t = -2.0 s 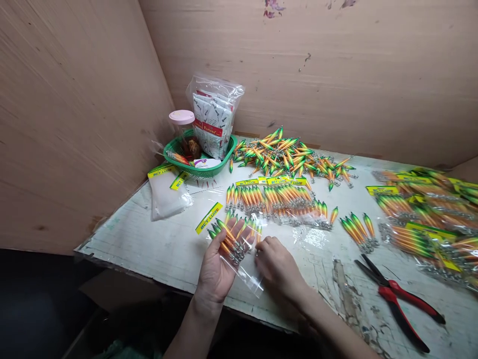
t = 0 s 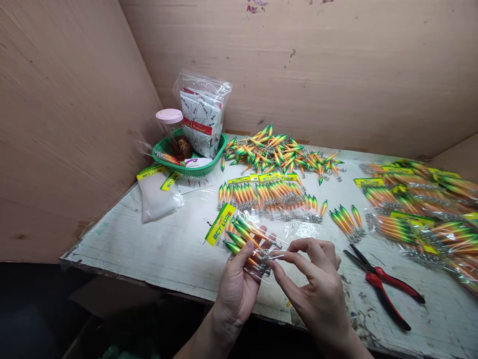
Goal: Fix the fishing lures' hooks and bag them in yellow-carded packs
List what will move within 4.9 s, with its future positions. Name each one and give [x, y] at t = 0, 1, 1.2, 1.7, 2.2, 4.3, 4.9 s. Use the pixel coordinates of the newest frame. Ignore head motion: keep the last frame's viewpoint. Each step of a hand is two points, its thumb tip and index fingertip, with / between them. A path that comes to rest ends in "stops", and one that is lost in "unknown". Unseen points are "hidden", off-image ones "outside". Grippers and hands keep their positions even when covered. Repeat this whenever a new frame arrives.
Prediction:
yellow-carded clear lure pack: [240, 245] [244, 249] [214, 246] [209, 243] [234, 242] [246, 191] hidden
yellow-carded clear lure pack: [158, 193] [158, 193] [158, 193] [158, 193] [158, 193] [130, 185] [177, 213]
green and orange lure: [258, 232] [252, 240] [225, 234] [220, 234] [241, 232] hidden hidden
green and orange lure: [245, 226] [245, 226] [245, 226] [248, 229] [276, 265] hidden hidden
left hand: [251, 239]/[259, 229] [244, 237]/[251, 225] [220, 234]/[224, 221] [211, 230]/[213, 216] [237, 230]/[238, 218] [144, 184]/[147, 187] [197, 218]/[189, 218]
right hand: [278, 257]/[276, 258] [290, 259]/[284, 252] [278, 245]/[276, 242] [252, 247]/[250, 248] [305, 298]/[295, 294] [273, 218]/[269, 219] [234, 249]/[234, 241]

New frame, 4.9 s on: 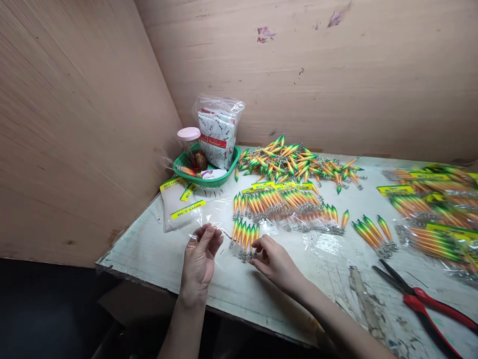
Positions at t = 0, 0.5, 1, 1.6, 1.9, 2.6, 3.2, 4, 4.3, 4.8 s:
yellow-carded clear lure pack: [198, 222] [216, 225] [241, 229] [248, 236] [240, 238] [246, 242] [197, 245] [207, 237] [214, 245] [234, 232]
green and orange lure: [257, 235] [261, 241] [273, 255] [257, 245] [250, 246] [252, 246] [247, 273] [259, 274] [262, 287] [250, 238]
left hand: [215, 227]/[208, 227] [226, 224]/[223, 221] [253, 232]/[250, 229] [251, 234]/[261, 230] [239, 233]/[256, 228] [251, 239]/[274, 234] [200, 239]/[205, 225] [231, 236]/[226, 230] [225, 235]/[220, 233] [249, 244]/[244, 235]
right hand: [251, 259]/[251, 252] [273, 265]/[266, 263] [297, 283]/[284, 282] [288, 273]/[271, 258] [283, 265]/[271, 245] [274, 276]/[257, 261] [265, 255]/[257, 255] [282, 288]/[273, 292] [294, 307]/[278, 310] [276, 267]/[260, 258]

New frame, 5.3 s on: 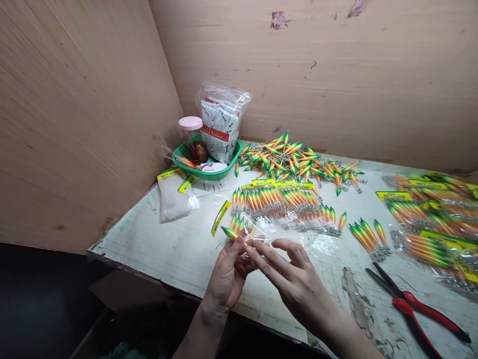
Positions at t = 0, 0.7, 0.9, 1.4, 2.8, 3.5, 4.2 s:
yellow-carded clear lure pack: [238, 234] [208, 233] [206, 233] [230, 236] [202, 239] [231, 241] [224, 246]
green and orange lure: [235, 237] [204, 237] [203, 238] [230, 239] [199, 241] [226, 244] [218, 248]
green and orange lure: [251, 234] [251, 234] [251, 233] [290, 276] [203, 236] [231, 239] [223, 243]
green and orange lure: [244, 233] [244, 233] [244, 233] hidden [243, 230] [275, 264] [227, 237]
left hand: [244, 236]/[250, 229] [204, 234]/[209, 224] [205, 235]/[209, 226] [233, 234]/[242, 228] [199, 230]/[205, 217] [230, 230]/[240, 224] [222, 234]/[228, 223]
right hand: [273, 267]/[249, 249] [260, 249]/[251, 249] [252, 249]/[248, 257] [333, 327]/[325, 324] [243, 253]/[239, 249] [304, 301]/[291, 297] [279, 238]/[270, 230]

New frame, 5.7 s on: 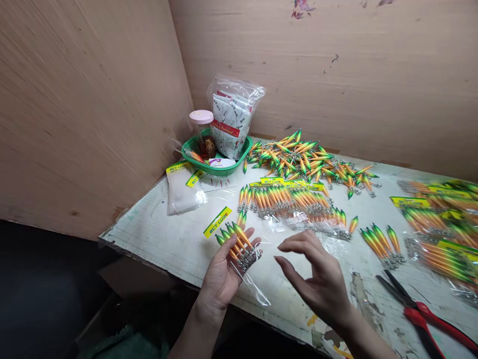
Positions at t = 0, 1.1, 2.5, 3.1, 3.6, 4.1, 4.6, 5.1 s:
yellow-carded clear lure pack: [235, 248] [212, 239] [260, 249] [343, 298] [360, 282] [341, 270] [332, 264] [331, 267]
green and orange lure: [229, 250] [204, 245] [242, 253] hidden hidden hidden hidden hidden
green and orange lure: [233, 246] [208, 239] [248, 248] hidden hidden hidden hidden hidden
green and orange lure: [238, 241] [212, 234] [254, 245] hidden hidden hidden hidden hidden
green and orange lure: [243, 236] [215, 228] [262, 241] hidden hidden hidden hidden hidden
green and orange lure: [243, 219] [243, 223] [272, 244] hidden hidden hidden hidden hidden
left hand: [238, 235]/[242, 225] [211, 230]/[210, 217] [262, 239]/[266, 233] [337, 299]/[331, 293] [339, 318]/[316, 265] [305, 304]/[281, 256] [301, 292]/[281, 261] [299, 295]/[282, 265]
right hand: [278, 257]/[275, 253] [243, 245]/[240, 241] [303, 273]/[297, 271] [348, 334]/[341, 338] [340, 311]/[338, 320] [330, 293]/[326, 306] [298, 299]/[297, 306] [423, 322]/[415, 327]

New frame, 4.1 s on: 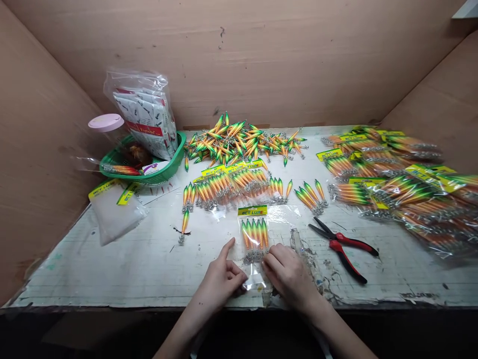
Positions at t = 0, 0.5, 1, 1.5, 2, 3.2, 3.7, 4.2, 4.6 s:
yellow-carded clear lure pack: [255, 239] [251, 236] [251, 239] [252, 238] [252, 244] [288, 242] [427, 121] [380, 124] [380, 124]
left hand: [250, 276]/[232, 240] [245, 268]/[233, 244] [244, 270]/[234, 248] [242, 273]/[251, 279] [241, 270]/[243, 277] unknown
right hand: [267, 258]/[267, 270] [246, 274]/[245, 280] [331, 251]/[329, 256] [281, 283]/[264, 280] [275, 263]/[273, 271] [277, 259]/[269, 247] [442, 112]/[438, 115] [321, 204]/[323, 196] [300, 209]/[300, 210]

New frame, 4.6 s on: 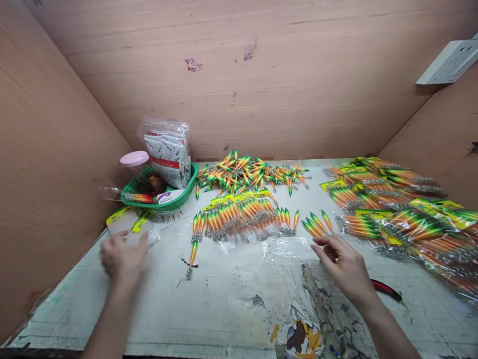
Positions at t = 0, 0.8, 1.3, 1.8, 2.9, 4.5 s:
yellow-carded clear lure pack: hidden [240, 266] [242, 282] [241, 290] [243, 293] [417, 184]
left hand: [152, 232]/[140, 235] [235, 307]/[244, 309] [239, 348]/[234, 352] [239, 342]/[238, 347] [226, 329]/[230, 338] [231, 247]/[227, 227]
right hand: [309, 243]/[309, 243] [277, 317]/[263, 313] [237, 350]/[238, 354] [272, 314]/[277, 324] [266, 316]/[265, 326] [379, 200]/[381, 193]

